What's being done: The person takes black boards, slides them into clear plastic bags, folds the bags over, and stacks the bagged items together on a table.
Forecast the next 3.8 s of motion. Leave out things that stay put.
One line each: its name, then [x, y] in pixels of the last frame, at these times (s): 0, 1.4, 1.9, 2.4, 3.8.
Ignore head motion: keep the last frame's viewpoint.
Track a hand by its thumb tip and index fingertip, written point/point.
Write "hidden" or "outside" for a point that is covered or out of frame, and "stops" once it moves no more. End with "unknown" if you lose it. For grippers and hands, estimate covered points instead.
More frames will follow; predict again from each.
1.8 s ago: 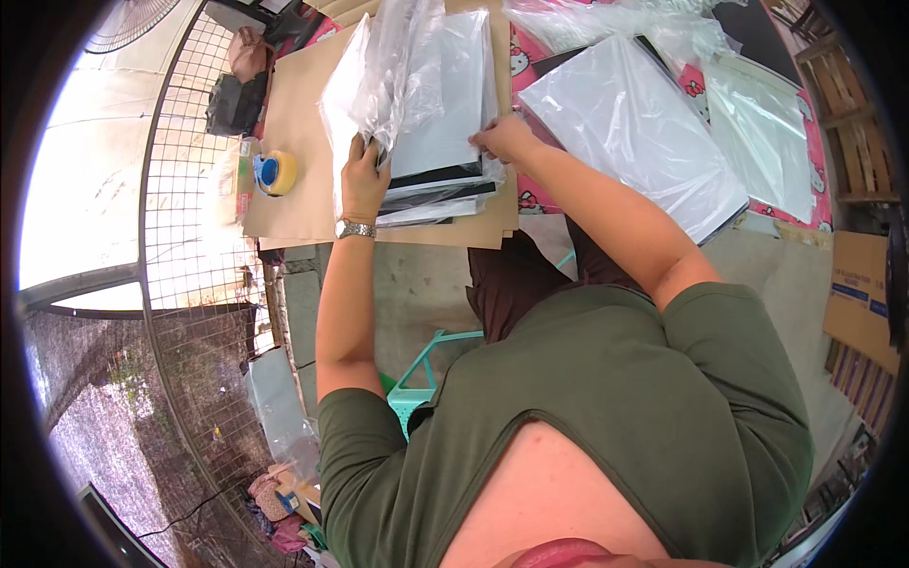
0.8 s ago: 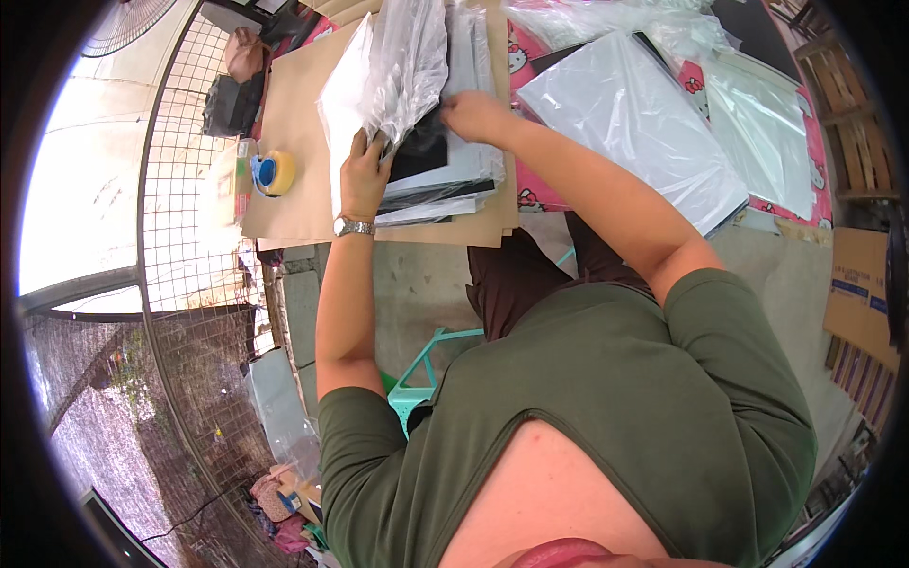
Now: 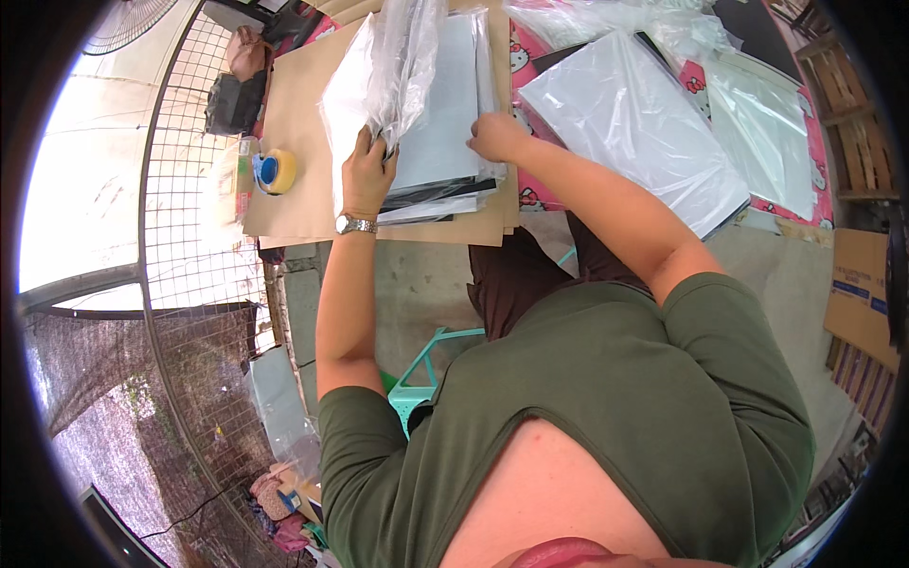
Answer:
left hand: [395, 150]/[386, 144] [398, 165]/[399, 137] [421, 170]/[406, 140] [398, 161]/[401, 132] [413, 162]/[405, 136]
right hand: [466, 143]/[479, 141] [460, 121]/[463, 123] [429, 110]/[434, 108] [466, 148]/[472, 153] [428, 115]/[420, 111]

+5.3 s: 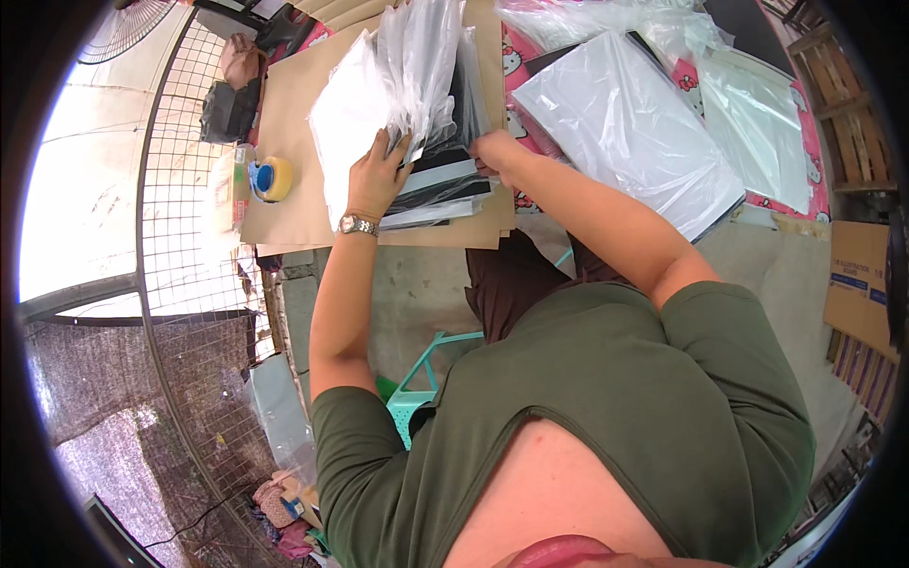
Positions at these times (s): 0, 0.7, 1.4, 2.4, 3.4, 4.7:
left hand: [409, 163]/[408, 133] [417, 166]/[424, 134] [419, 169]/[422, 139] [406, 182]/[417, 141] [399, 169]/[413, 132] [404, 173]/[417, 136]
right hand: [469, 144]/[468, 154] [470, 135]/[463, 137] [448, 124]/[438, 127] [439, 135]/[427, 126] [466, 180]/[452, 161] [456, 158]/[448, 158]

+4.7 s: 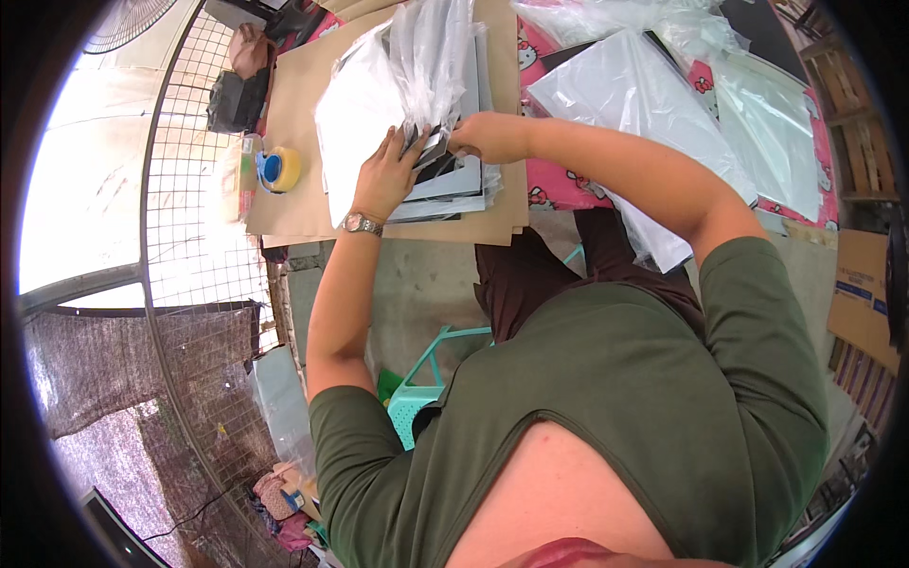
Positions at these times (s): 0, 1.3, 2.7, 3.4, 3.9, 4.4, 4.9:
stack of boards in clear plastic bags: [406, 112] [410, 111] [407, 112] [420, 96] [408, 110] stops
left hand: [416, 166]/[431, 128] [419, 163]/[430, 139] [417, 174]/[426, 138] [431, 161]/[450, 129] [419, 167]/[435, 138] [417, 167]/[436, 141] [428, 182]/[428, 136]
right hand: [469, 152]/[462, 152] [469, 179]/[453, 161] [469, 150]/[452, 144] [479, 134]/[468, 134] [446, 128]/[434, 126] [456, 152]/[452, 152] [449, 150]/[440, 134]

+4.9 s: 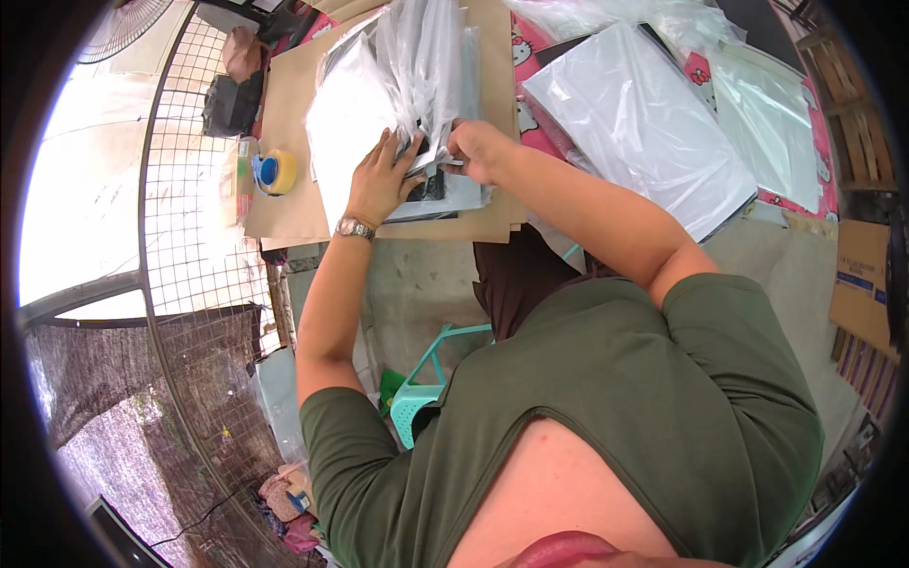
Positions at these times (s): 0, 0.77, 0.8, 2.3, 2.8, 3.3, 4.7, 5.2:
left hand: [424, 182]/[423, 136] [405, 186]/[418, 142] [404, 184]/[416, 141] [408, 198]/[420, 144] [409, 185]/[428, 145] stops
right hand: [444, 149]/[434, 133] [437, 145]/[436, 118] [440, 147]/[436, 121] [449, 160]/[434, 152] [496, 177]/[483, 172] [465, 179]/[460, 175] [462, 203]/[457, 194] [433, 182]/[423, 171]

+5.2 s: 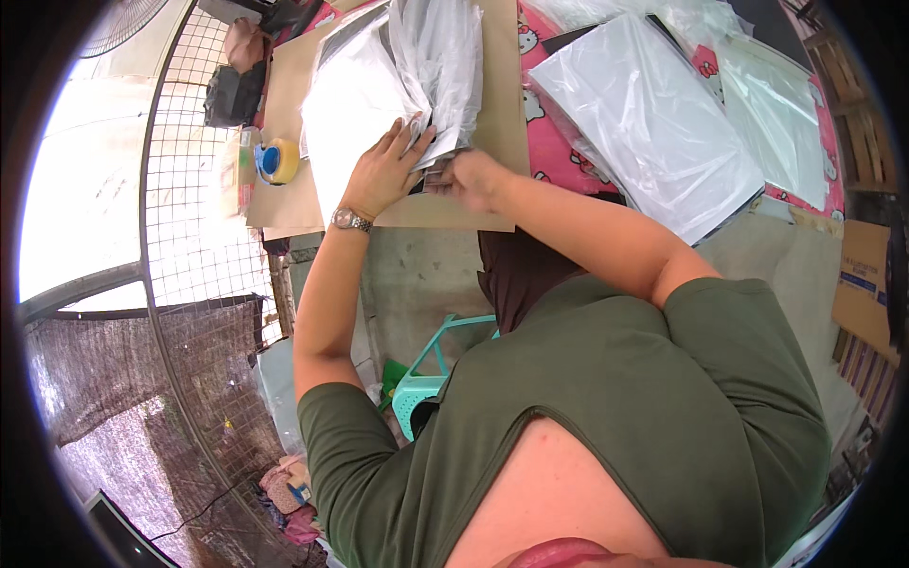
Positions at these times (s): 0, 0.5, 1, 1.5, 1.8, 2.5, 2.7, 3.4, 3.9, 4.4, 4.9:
left hand: [418, 169]/[434, 129] [426, 172]/[430, 124] [426, 186]/[438, 129] [404, 163]/[428, 117] [405, 162]/[429, 116] [397, 180]/[420, 133] [401, 176]/[430, 133] [404, 177]/[433, 135] [404, 177]/[434, 135] [405, 184]/[434, 141] [406, 187]/[433, 145]
right hand: [438, 169]/[427, 159] [462, 122]/[438, 132] [464, 108]/[436, 128] [476, 132]/[469, 144] [432, 142]/[438, 146] [452, 148]/[456, 137] [488, 145]/[497, 142] [492, 142]/[505, 123] stops

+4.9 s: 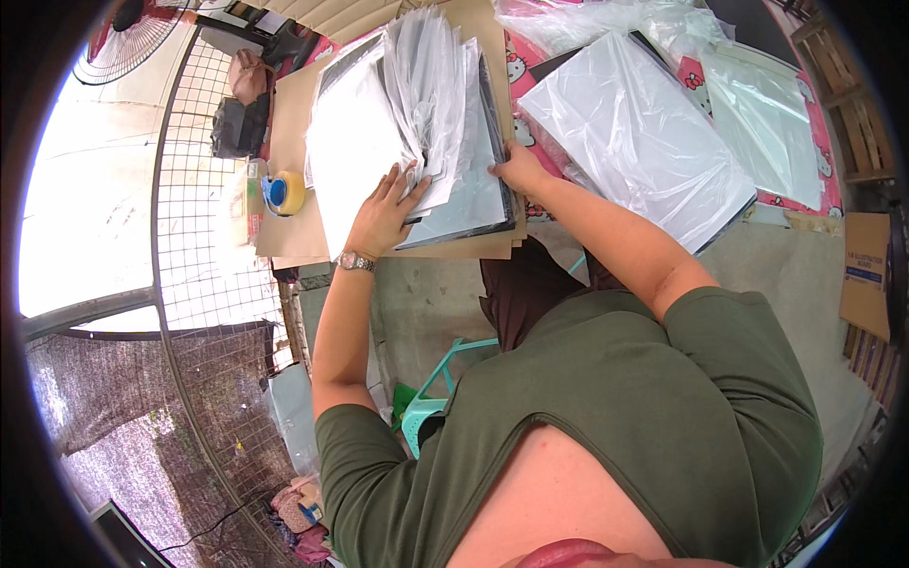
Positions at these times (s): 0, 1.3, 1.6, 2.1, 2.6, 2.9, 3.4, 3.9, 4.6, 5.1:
stack of boards in clear plastic bags: [406, 138] [405, 134] [410, 130] [414, 133] [394, 124] [399, 110] [406, 108] [443, 138] [445, 156] [416, 86]
single white-backed black board in clear bag: [636, 138] [636, 138] [636, 138] [636, 138] [636, 138] [636, 138] [636, 138] [636, 138] [664, 135] [464, 156]
left hand: [406, 218]/[430, 177] [435, 239]/[447, 192] [434, 238]/[447, 190] [432, 238]/[445, 191] [320, 165]/[307, 165] [320, 148]/[310, 161] [355, 124]/[349, 142] [384, 155]/[375, 175] [441, 205]/[405, 178] [342, 207]/[367, 182]
right hand: [491, 169]/[502, 148] [493, 171]/[501, 153] [493, 171]/[500, 153] [494, 174]/[497, 163] [498, 143]/[503, 144] [504, 131]/[502, 139] [464, 105]/[485, 118] [532, 163]/[543, 150] [729, 111]/[736, 104] [451, 232]/[433, 206]

